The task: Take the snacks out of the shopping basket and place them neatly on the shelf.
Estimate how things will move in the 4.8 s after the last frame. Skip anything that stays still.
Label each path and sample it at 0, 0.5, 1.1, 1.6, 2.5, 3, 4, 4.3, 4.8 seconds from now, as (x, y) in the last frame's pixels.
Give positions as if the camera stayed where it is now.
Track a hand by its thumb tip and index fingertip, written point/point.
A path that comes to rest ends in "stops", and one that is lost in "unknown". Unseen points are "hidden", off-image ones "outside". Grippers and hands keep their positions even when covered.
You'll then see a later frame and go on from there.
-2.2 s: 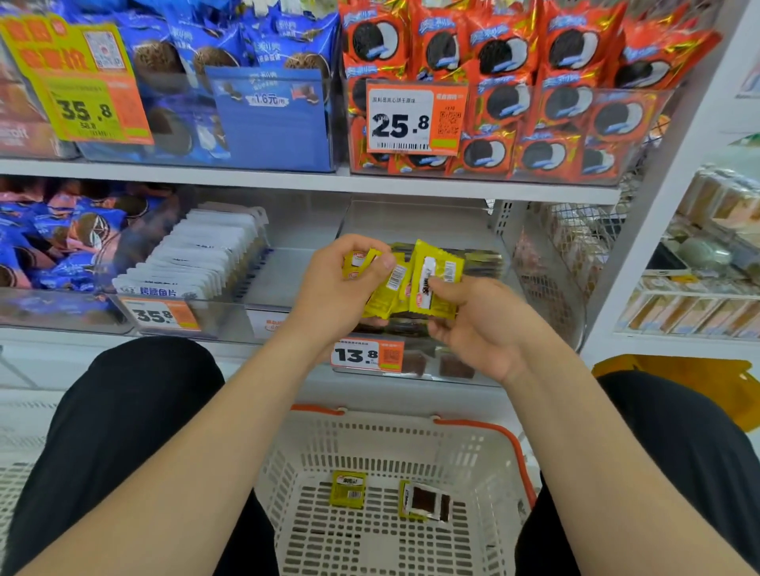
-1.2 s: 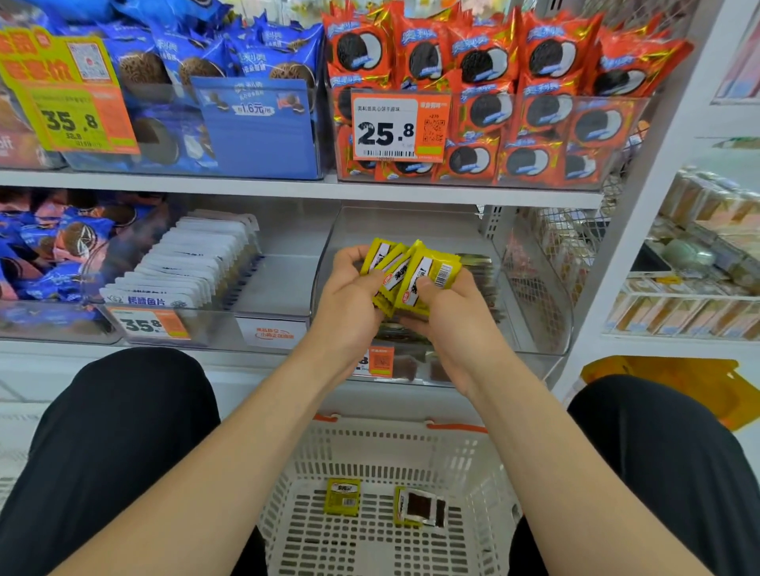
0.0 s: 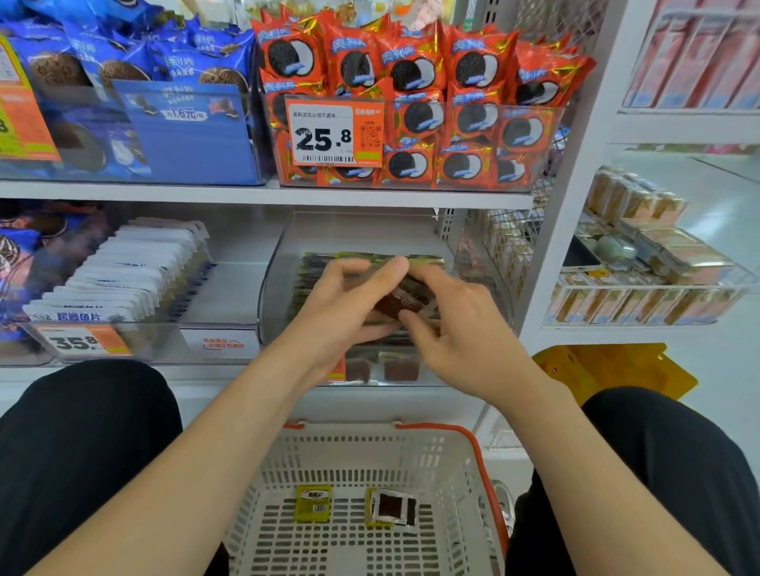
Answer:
bunch of yellow snack packets: (406, 297) (457, 299) (431, 333) (437, 334) stops
yellow snack packet: (313, 504) (313, 504) (313, 504) (313, 504) (313, 504) (307, 495) (346, 538) (339, 517) (338, 475)
yellow snack packet with clear brown side: (394, 508) (394, 508) (394, 508) (394, 508) (394, 508) (378, 499) (396, 556) (372, 515) (363, 469)
left hand: (400, 264)/(384, 274) (392, 327)/(386, 354) (410, 335)/(412, 317) (419, 334)/(408, 341) (335, 485)/(336, 478) (292, 526)/(313, 493) (350, 561)/(345, 531) (352, 536)/(347, 514) (355, 502)/(353, 486)
right hand: (405, 313)/(394, 267) (470, 305)/(470, 285) (442, 329)/(451, 291) (443, 333)/(439, 319) (397, 480)/(404, 486) (404, 520)/(385, 487) (402, 549)/(398, 538) (369, 521)/(367, 508) (346, 477)/(360, 474)

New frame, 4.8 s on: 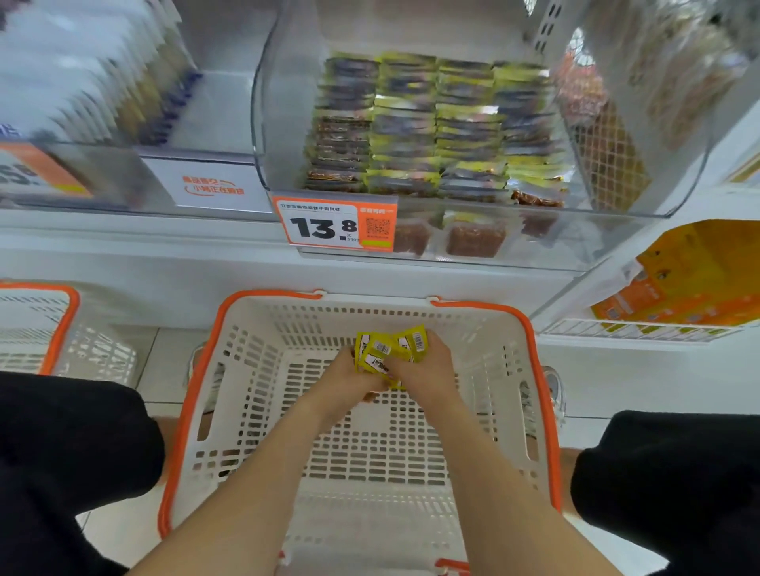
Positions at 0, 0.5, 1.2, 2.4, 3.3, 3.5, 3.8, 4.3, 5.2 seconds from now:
yellow snack packet: (372, 352) (364, 355) (355, 389) (341, 357) (619, 104) (614, 144) (560, 194) (561, 219) hidden
yellow snack packet with clear brown side: (400, 348) (381, 360) (358, 392) (347, 356) (600, 115) (600, 149) (551, 197) (552, 224) hidden
yellow snack packet: hidden hidden (406, 371) (354, 351) (560, 127) (568, 155) (529, 199) (531, 224) hidden
left hand: (391, 379)/(388, 362) (372, 357)/(365, 357) (372, 368)/(375, 363) (367, 361)/(373, 337) (575, 125)/(551, 83) (541, 202)/(539, 201) (521, 222)/(500, 212) (515, 238)/(524, 187) (522, 203)/(478, 169)
right hand: (381, 355)/(397, 353) (385, 353)/(373, 347) (403, 375)/(403, 377) (353, 363)/(343, 329) (593, 147)/(588, 98) (602, 166)/(594, 123) (564, 225)/(567, 183) (547, 232)/(552, 179) (566, 139)/(548, 160)

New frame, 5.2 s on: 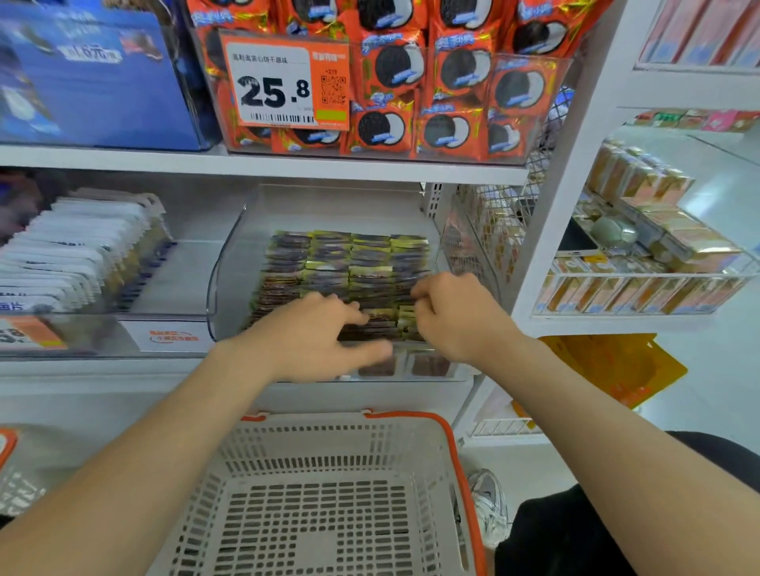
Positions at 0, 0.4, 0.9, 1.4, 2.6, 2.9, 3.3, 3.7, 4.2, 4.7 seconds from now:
left hand: (390, 342)/(374, 313) (368, 290)/(367, 260) (356, 289)/(354, 256) (350, 287)/(323, 254) (354, 282)/(329, 248) (344, 288)/(324, 256) (349, 326)/(325, 263) (337, 343)/(324, 268) (330, 313)/(321, 310) (307, 312)/(311, 295)
right hand: (421, 297)/(418, 307) (380, 304)/(397, 272) (365, 307)/(376, 270) (362, 279)/(391, 248) (354, 272)/(371, 247) (353, 275)/(368, 246) (346, 294)/(357, 258) (335, 305)/(340, 263) (349, 338)/(350, 319) (381, 306)/(381, 311)

